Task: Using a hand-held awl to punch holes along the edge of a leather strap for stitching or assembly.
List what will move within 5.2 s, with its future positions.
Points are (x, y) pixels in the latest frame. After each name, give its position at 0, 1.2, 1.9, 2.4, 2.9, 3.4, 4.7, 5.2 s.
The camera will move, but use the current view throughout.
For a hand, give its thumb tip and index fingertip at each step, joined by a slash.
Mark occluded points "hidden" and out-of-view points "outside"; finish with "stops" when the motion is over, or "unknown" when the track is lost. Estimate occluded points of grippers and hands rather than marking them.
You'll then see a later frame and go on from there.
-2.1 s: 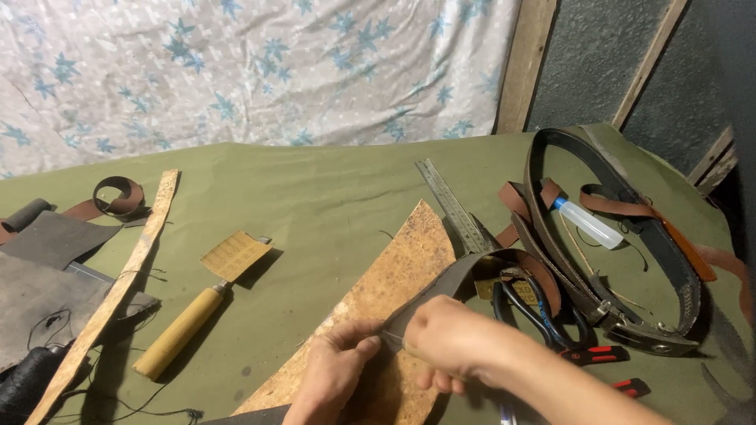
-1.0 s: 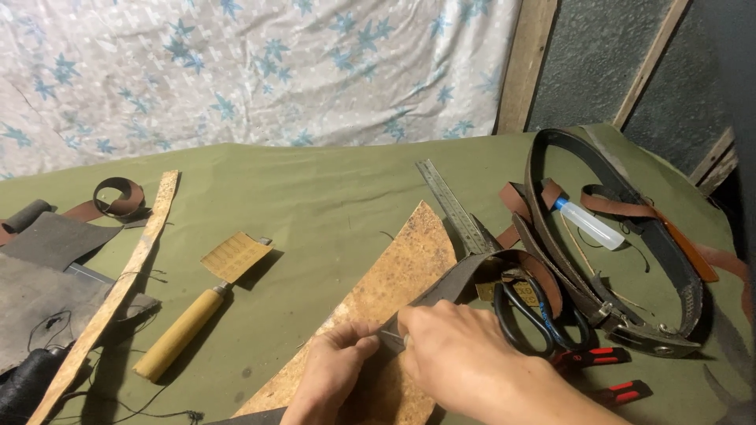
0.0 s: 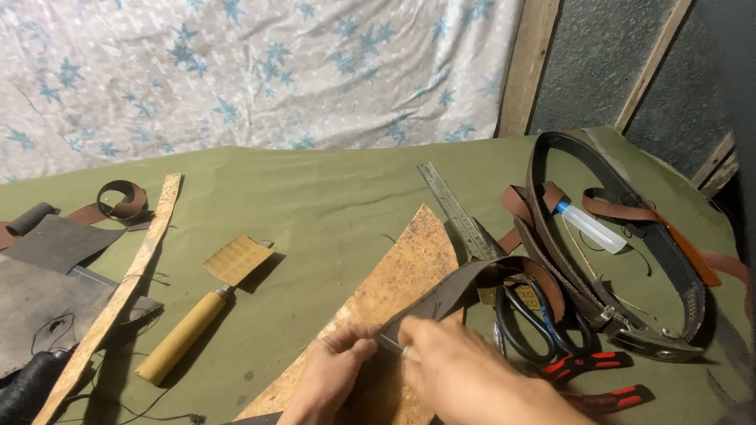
dark leather strap with brown underside: (425, 307) (431, 315) (434, 324) (433, 316) (433, 308) (434, 312) (418, 307) (417, 306)
wooden-handled awl: (408, 352) (400, 349) (395, 361) (404, 365) (405, 357) (398, 362) (409, 367) (397, 354)
left hand: (373, 344)/(384, 335) (377, 339)/(369, 341) (372, 353)/(367, 355) (376, 338)/(374, 332) (372, 338)/(374, 332) (374, 339)/(373, 340) (369, 337)/(368, 336) (367, 341)/(374, 326)
right hand: (412, 361)/(402, 359) (409, 365)/(387, 327) (409, 380)/(376, 324) (391, 372)/(370, 323) (396, 365)/(372, 322) (390, 370)/(377, 343) (395, 339)/(390, 366) (389, 363)/(410, 357)

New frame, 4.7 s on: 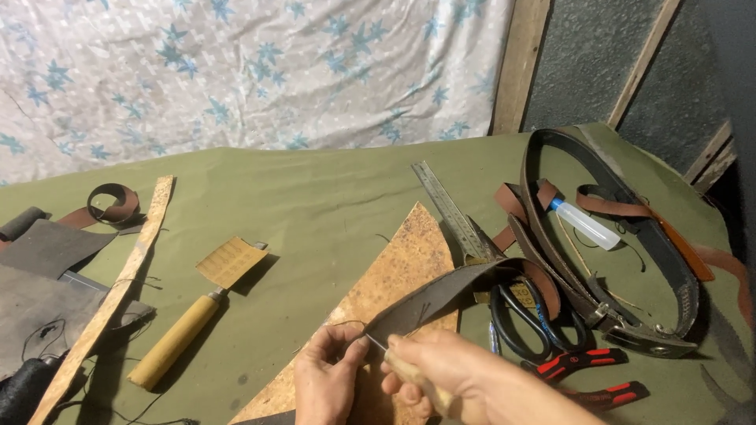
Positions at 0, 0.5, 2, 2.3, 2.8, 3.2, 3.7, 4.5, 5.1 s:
dark leather strap with brown underside: (413, 308) (413, 307) (413, 310) (412, 311) (410, 309) (409, 309) (415, 324) stops
wooden-handled awl: (405, 369) (393, 356) (396, 370) (398, 373) (384, 362) (377, 361) (387, 375) (381, 377) (381, 378)
left hand: (365, 339)/(363, 338) (363, 344)/(369, 328) (365, 349)/(356, 326) (364, 348)/(356, 349) (363, 349)/(361, 351) (364, 351)/(358, 356) (351, 346)/(363, 333) (345, 340)/(345, 354) (347, 322)/(340, 336)
right hand: (390, 341)/(386, 369) (384, 366)/(406, 360) (385, 380)/(392, 375) (385, 385)/(398, 370) (385, 352)/(383, 381) (374, 362)/(389, 381) (384, 361)/(387, 390) (375, 375)/(385, 393) (375, 375)/(386, 393)

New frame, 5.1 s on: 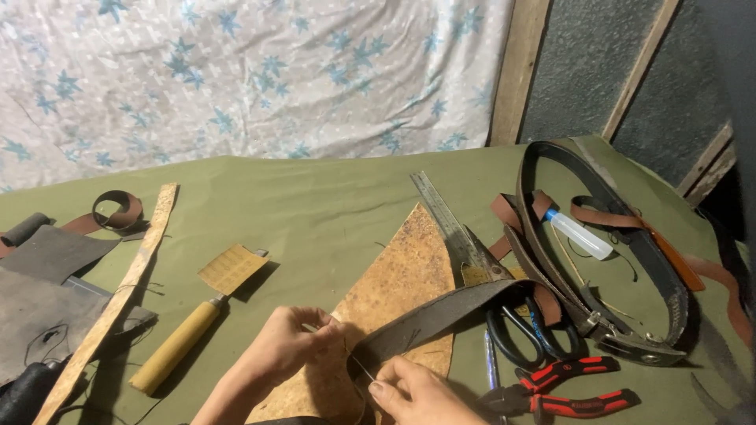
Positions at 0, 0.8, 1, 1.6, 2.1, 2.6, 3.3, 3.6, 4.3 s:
wooden-handled awl: (377, 382) (383, 387) (384, 387) (387, 386) (379, 385) (374, 366) (370, 363) (372, 362) (377, 360)
left hand: (344, 327)/(337, 340) (324, 327)/(309, 347) (321, 331)/(311, 342) (329, 362)/(349, 365) (340, 387)/(355, 363) (361, 373)/(365, 360) (358, 367)/(358, 355) (335, 351)/(352, 357) (330, 348)/(335, 369)
right hand: (371, 380)/(382, 397) (384, 367)/(387, 403) (386, 372)/(378, 400) (390, 368)/(380, 389) (384, 372)/(367, 379) (384, 371)/(369, 365) (374, 369)/(358, 360) (382, 370)/(366, 358) (383, 371)/(369, 354)

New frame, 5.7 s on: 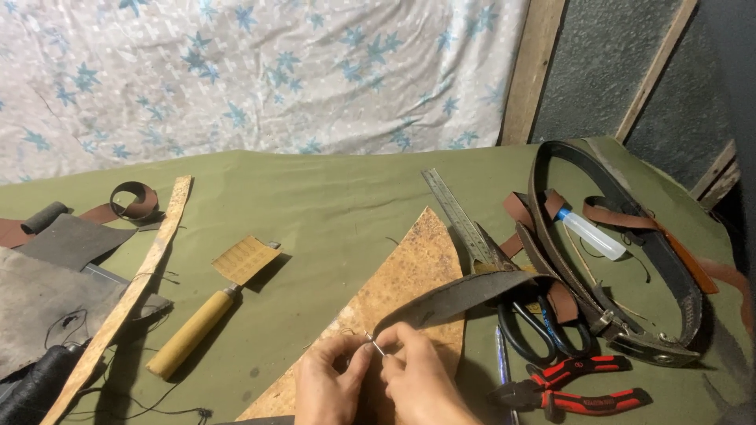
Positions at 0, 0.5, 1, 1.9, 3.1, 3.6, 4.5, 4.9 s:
wooden-handled awl: (383, 354) (377, 355) (381, 351) (376, 352) (402, 384) (400, 382) (392, 368) (386, 366)
left hand: (371, 349)/(371, 346) (364, 347)/(372, 350) (366, 346)/(370, 353) (358, 344)/(365, 355) (354, 338)/(356, 348) (358, 336)/(361, 352) stops
right hand: (394, 364)/(374, 353) (385, 358)/(375, 340) (390, 356)/(376, 341) (388, 377)/(378, 356) (388, 375)/(371, 333) (382, 365)/(376, 324) stops

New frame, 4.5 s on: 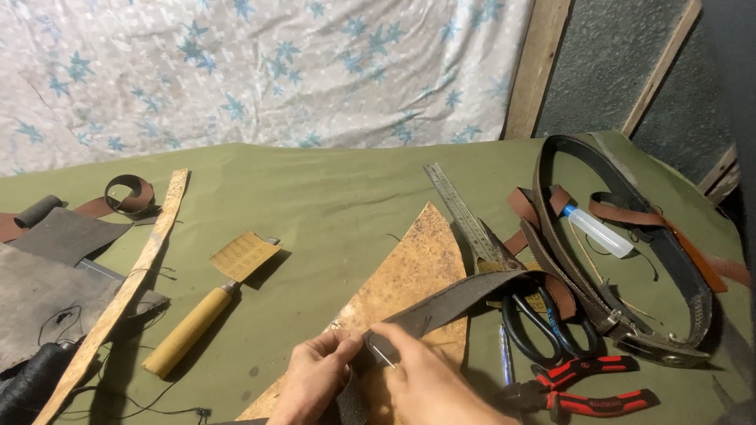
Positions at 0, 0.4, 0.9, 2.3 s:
right hand: (395, 374)/(373, 322) (396, 374)/(376, 320) (412, 366)/(384, 316) (488, 363)/(439, 281)

